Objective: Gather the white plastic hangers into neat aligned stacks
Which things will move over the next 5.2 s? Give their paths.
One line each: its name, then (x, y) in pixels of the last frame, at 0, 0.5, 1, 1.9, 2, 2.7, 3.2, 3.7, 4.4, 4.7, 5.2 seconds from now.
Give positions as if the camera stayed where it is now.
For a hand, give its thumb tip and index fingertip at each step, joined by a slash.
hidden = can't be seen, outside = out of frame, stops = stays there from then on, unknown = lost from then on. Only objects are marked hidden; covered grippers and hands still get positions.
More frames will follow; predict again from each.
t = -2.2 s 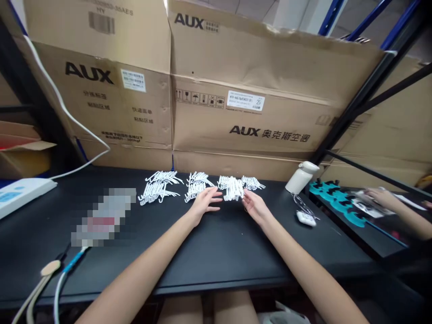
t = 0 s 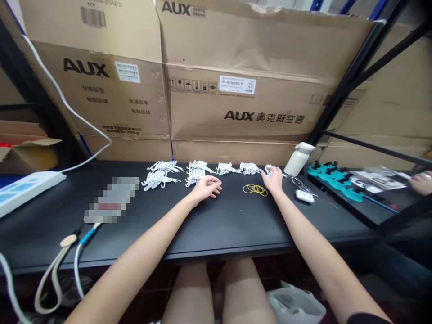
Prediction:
small bunch of white plastic hangers: hidden hidden hidden (220, 180) (222, 181) (225, 182) (221, 184) (229, 181) (221, 186) stops
left hand: (224, 183)/(221, 184) (210, 183)/(208, 171) (209, 188)/(211, 179) (209, 188)/(210, 177) (207, 186)/(210, 177) (210, 185)/(209, 185) (213, 186)/(214, 186) (216, 187)/(216, 188) (218, 195)/(214, 179) (207, 185)/(206, 181) (204, 182)/(202, 180)
right hand: (263, 173)/(266, 170) (259, 170)/(259, 168) (212, 182)/(211, 184) (221, 180)/(221, 182) (224, 180)/(223, 182) (230, 183)/(228, 184) (223, 185)/(224, 185) (233, 181)/(233, 182) (225, 190)/(226, 191) (230, 188)/(231, 190) (229, 186)/(230, 187)

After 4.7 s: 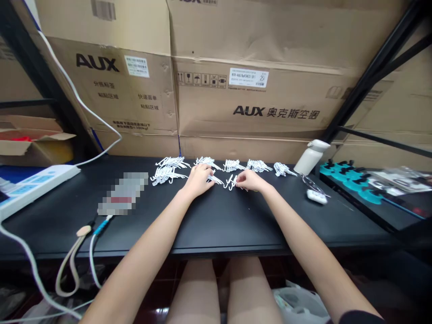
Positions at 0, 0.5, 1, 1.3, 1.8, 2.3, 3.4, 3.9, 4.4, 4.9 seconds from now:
small bunch of white plastic hangers: (230, 183) (231, 182) (231, 182) (232, 182) (232, 182) (231, 183) (227, 188) (229, 186) (234, 164) (236, 162)
left hand: (214, 181)/(213, 178) (211, 179)/(210, 177) (210, 177)/(208, 176) (215, 177)/(210, 182) (219, 177)/(214, 184) (219, 180)/(215, 186) (205, 169)/(204, 173) (207, 178)/(207, 177) stops
right hand: (237, 186)/(239, 187) (237, 183)/(238, 184) (236, 183)/(237, 185) (237, 184)/(238, 185) (238, 184)/(239, 186) (235, 185)/(237, 186) (230, 192)/(232, 191) (232, 190)/(235, 191) (235, 169)/(237, 171) (237, 166)/(238, 168)

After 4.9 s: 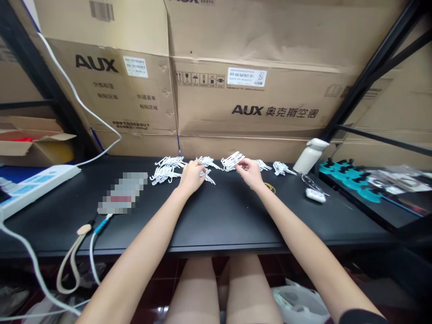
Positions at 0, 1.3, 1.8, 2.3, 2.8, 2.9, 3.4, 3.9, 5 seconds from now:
stack of white plastic hangers: (261, 166) (252, 164) (256, 174) (249, 177) (246, 177) (244, 177) (237, 179) (235, 179) (233, 177)
small bunch of white plastic hangers: (233, 161) (212, 196) stops
left hand: (204, 175)/(205, 174) (207, 168)/(208, 168) (207, 168)/(209, 169) (224, 181)/(225, 180) (229, 189)/(231, 190) (231, 189)/(231, 190) (231, 191)/(231, 189) (232, 192)/(231, 190) (230, 184)/(228, 187)
right hand: (235, 165)/(237, 167) (247, 157)/(251, 158) (256, 167)/(254, 171) (247, 169)/(248, 173) (245, 175)/(252, 171) (242, 176)/(249, 172) (234, 176)/(242, 174) (236, 181)/(242, 181) (252, 188)/(255, 188)

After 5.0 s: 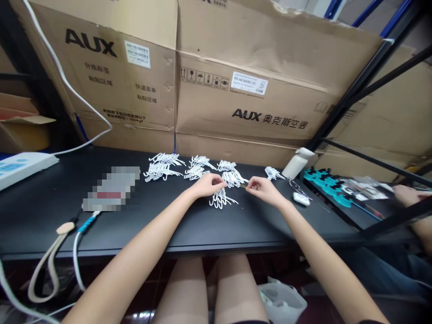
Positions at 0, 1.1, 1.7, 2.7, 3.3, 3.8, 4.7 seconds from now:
small bunch of white plastic hangers: (220, 198) (220, 198) (220, 198) (223, 197) (227, 186) (223, 174) (226, 174)
left hand: (227, 185)/(225, 188) (200, 172)/(201, 168) (200, 171)/(200, 168) (231, 190)/(222, 188) (231, 183)/(228, 176) (225, 177)/(221, 168) (226, 175)/(220, 166)
right hand: (247, 190)/(250, 190) (209, 177)/(208, 182) (219, 174)/(218, 178) (250, 191)/(250, 192) (250, 181)/(249, 182) (237, 177)/(236, 177) (234, 178)/(233, 180)

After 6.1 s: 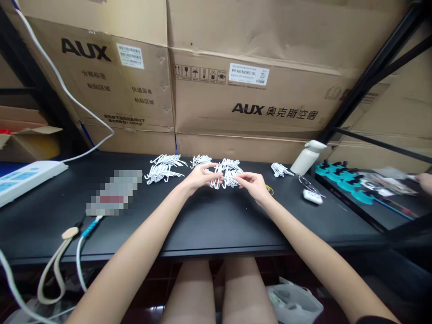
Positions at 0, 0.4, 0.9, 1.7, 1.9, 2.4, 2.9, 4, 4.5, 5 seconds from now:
small bunch of white plastic hangers: (217, 177) (222, 181) (222, 183) (223, 187) (222, 187) (221, 188) (219, 190) (188, 167) stops
left hand: (225, 175)/(221, 166) (228, 180)/(223, 168) (229, 188)/(225, 172) (222, 199)/(223, 189) (221, 197)/(222, 187) (218, 200)/(218, 190) (224, 201)/(220, 198) (196, 166)/(197, 166) stops
right hand: (234, 178)/(234, 179) (231, 181)/(231, 181) (229, 187)/(228, 186) (226, 193)/(228, 194) (226, 194)/(227, 193) (225, 193)/(226, 193) (223, 195)/(226, 196) (214, 175)/(213, 180) (219, 176)/(220, 180) (219, 174)/(214, 175)

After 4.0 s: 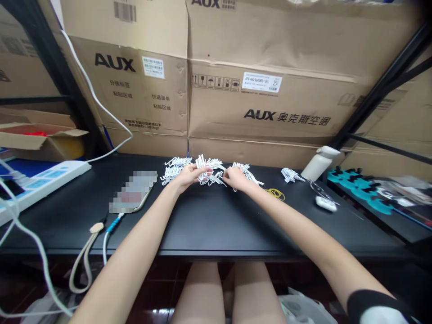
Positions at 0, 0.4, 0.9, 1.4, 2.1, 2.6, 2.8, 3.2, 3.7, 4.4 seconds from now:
right hand: (225, 178)/(225, 182) (231, 179)/(232, 183) (230, 177)/(226, 178) (227, 178)/(228, 183) (226, 178)/(226, 180) (238, 186)/(238, 184) (243, 189)/(243, 187) (244, 181)/(244, 180) (232, 180)/(229, 180) (233, 169)/(229, 170)

